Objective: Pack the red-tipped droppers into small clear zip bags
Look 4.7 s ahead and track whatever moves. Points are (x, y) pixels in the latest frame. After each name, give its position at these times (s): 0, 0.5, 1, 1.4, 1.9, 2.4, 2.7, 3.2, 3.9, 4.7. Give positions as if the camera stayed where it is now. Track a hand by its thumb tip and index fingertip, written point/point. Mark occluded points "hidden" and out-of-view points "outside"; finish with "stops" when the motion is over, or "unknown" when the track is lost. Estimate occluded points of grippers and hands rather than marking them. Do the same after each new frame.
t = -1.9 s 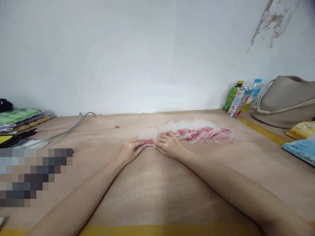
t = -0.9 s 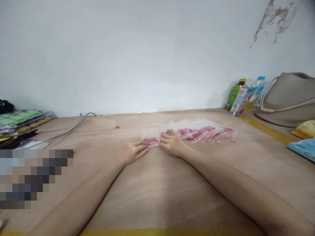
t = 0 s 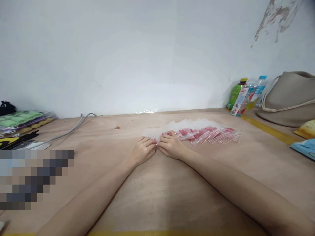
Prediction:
clear zip bag of red-tipped droppers: (152, 137) (153, 137) (151, 137) (151, 138) (151, 139) (140, 136) (132, 137) stops
clear zip bag of red-tipped droppers: hidden hidden hidden hidden hidden (169, 133) (167, 134) (161, 136) (162, 135) (160, 136)
left hand: (155, 147)/(158, 147) (155, 146)/(156, 148) (147, 146)/(147, 148) (141, 147)/(140, 149) (143, 150)/(143, 142) (146, 150)/(147, 139) (155, 147)/(157, 137) (159, 145)/(163, 141) (155, 144)/(157, 144) (163, 146)/(164, 144)
right hand: (158, 145)/(159, 146) (158, 144)/(160, 146) (160, 143)/(161, 145) (160, 143)/(161, 145) (162, 146)/(161, 142) (176, 140)/(172, 134) (175, 140)/(170, 137) (175, 145)/(175, 135) (173, 139)/(173, 141) (170, 143)/(172, 145)

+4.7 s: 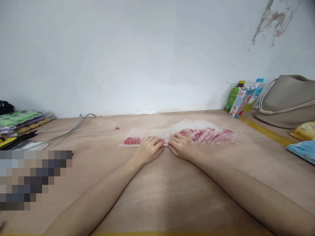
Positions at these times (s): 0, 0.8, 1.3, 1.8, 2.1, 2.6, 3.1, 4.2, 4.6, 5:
clear zip bag of red-tipped droppers: (159, 137) (159, 137) (161, 137) (158, 136) (143, 131) (138, 136) stops
clear zip bag of red-tipped droppers: hidden hidden hidden hidden (178, 133) (164, 137) (161, 137) (163, 136) stops
left hand: (162, 147)/(163, 144) (159, 145)/(159, 146) (154, 144)/(154, 145) (149, 140)/(156, 136) (135, 135)/(141, 132) (160, 149)/(162, 139) (161, 148)/(162, 139) (157, 145)/(155, 147) (164, 144)/(165, 143) (170, 143)/(168, 146)
right hand: (170, 143)/(171, 145) (170, 143)/(169, 144) (174, 142)/(173, 144) (174, 146)/(174, 136) (175, 145)/(171, 139) (173, 147)/(167, 138) (174, 142)/(173, 143) stops

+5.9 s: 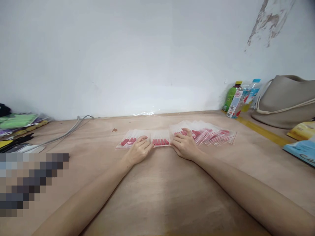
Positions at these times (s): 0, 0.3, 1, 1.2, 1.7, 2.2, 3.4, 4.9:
clear zip bag of red-tipped droppers: (124, 141) (124, 141) (113, 142) (113, 142) (113, 142) (113, 142) (113, 142) hidden
clear zip bag of red-tipped droppers: (135, 136) (135, 136) (123, 138) (124, 140) (124, 140) (124, 140) (124, 140) hidden
clear zip bag of red-tipped droppers: (160, 138) (160, 138) (142, 138) stops
clear zip bag of red-tipped droppers: hidden (179, 134) (167, 137) (167, 137) (164, 137) (166, 137) (165, 137) (132, 139)
left hand: (153, 146)/(151, 148) (166, 154)/(165, 138) (146, 151)/(149, 138) (157, 153)/(161, 141) (163, 148)/(164, 144) (159, 145)/(159, 147) (168, 145)/(166, 147) (135, 149)/(136, 143)
right hand: (172, 143)/(172, 145) (170, 147)/(175, 131) (167, 151)/(164, 138) (178, 146)/(171, 138) (178, 142)/(178, 145) (178, 142)/(179, 145) (176, 143)/(175, 146) (169, 152)/(169, 137)

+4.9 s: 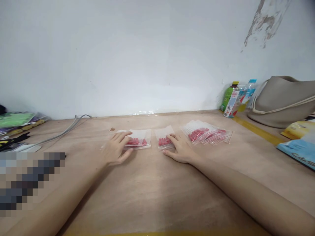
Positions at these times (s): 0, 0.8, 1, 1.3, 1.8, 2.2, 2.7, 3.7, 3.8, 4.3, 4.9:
clear zip bag of red-tipped droppers: (165, 138) (165, 137) (165, 137) (164, 137) (164, 137) (164, 137) (165, 137) (162, 137) (157, 132) (121, 137) (121, 137)
clear zip bag of red-tipped droppers: hidden hidden hidden hidden hidden hidden hidden (189, 132) (190, 131) (168, 136) (167, 136)
left hand: (133, 148)/(134, 143) (162, 149)/(163, 144) (160, 148)/(160, 147) (157, 145)/(158, 146) (156, 145)/(155, 147) (160, 145)/(157, 147) (160, 146)/(157, 148) (151, 138)/(158, 134) (144, 135)/(152, 130) (109, 143)/(118, 138) (164, 149)/(167, 143)
right hand: (166, 151)/(166, 136) (177, 143)/(176, 144) (177, 142)/(177, 144) (176, 143)/(176, 144) (178, 141)/(177, 143) (165, 144)/(166, 147) (166, 143)/(168, 146) (181, 137)/(187, 134) (182, 137)/(189, 136) (164, 147)/(165, 140) (180, 144)/(172, 140)

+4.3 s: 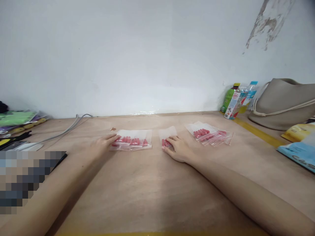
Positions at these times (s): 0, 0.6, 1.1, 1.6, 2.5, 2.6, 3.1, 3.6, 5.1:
clear zip bag of red-tipped droppers: (168, 137) (168, 136) (167, 137) (166, 136) (167, 137) (167, 137) (166, 137) (162, 138) (138, 140)
left hand: (110, 143)/(118, 138) (165, 150)/(168, 143) (159, 146)/(159, 147) (159, 145)/(158, 146) (162, 145)/(160, 148) (162, 145)/(159, 148) (160, 146)/(157, 149) (155, 141)/(163, 138) (166, 149)/(168, 147)
right hand: (165, 148)/(166, 141) (181, 145)/(173, 141) (178, 142)/(177, 143) (180, 140)/(179, 143) (167, 143)/(169, 145) (169, 142)/(170, 145) (180, 140)/(182, 142) (177, 144)/(178, 140) (184, 146)/(177, 137)

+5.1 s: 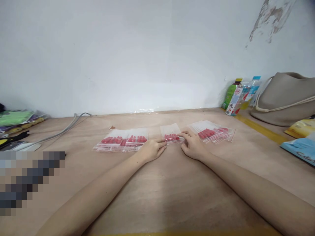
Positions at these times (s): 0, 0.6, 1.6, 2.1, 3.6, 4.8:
clear zip bag of red-tipped droppers: (171, 134) (170, 135) (168, 136) (168, 136) (143, 135) (140, 135)
clear zip bag of red-tipped droppers: (202, 130) (202, 130) (202, 130) (202, 130) (181, 133) (171, 135)
left hand: (166, 147)/(169, 145) (165, 146)/(167, 142) (163, 145)/(162, 146) (163, 145)/(161, 148) (138, 137)/(143, 137) (167, 146)/(167, 146)
right hand: (185, 143)/(177, 135) (183, 140)/(180, 141) (172, 143)/(171, 144) (169, 142)/(171, 146) (170, 149)/(171, 139) (184, 141)/(183, 142)

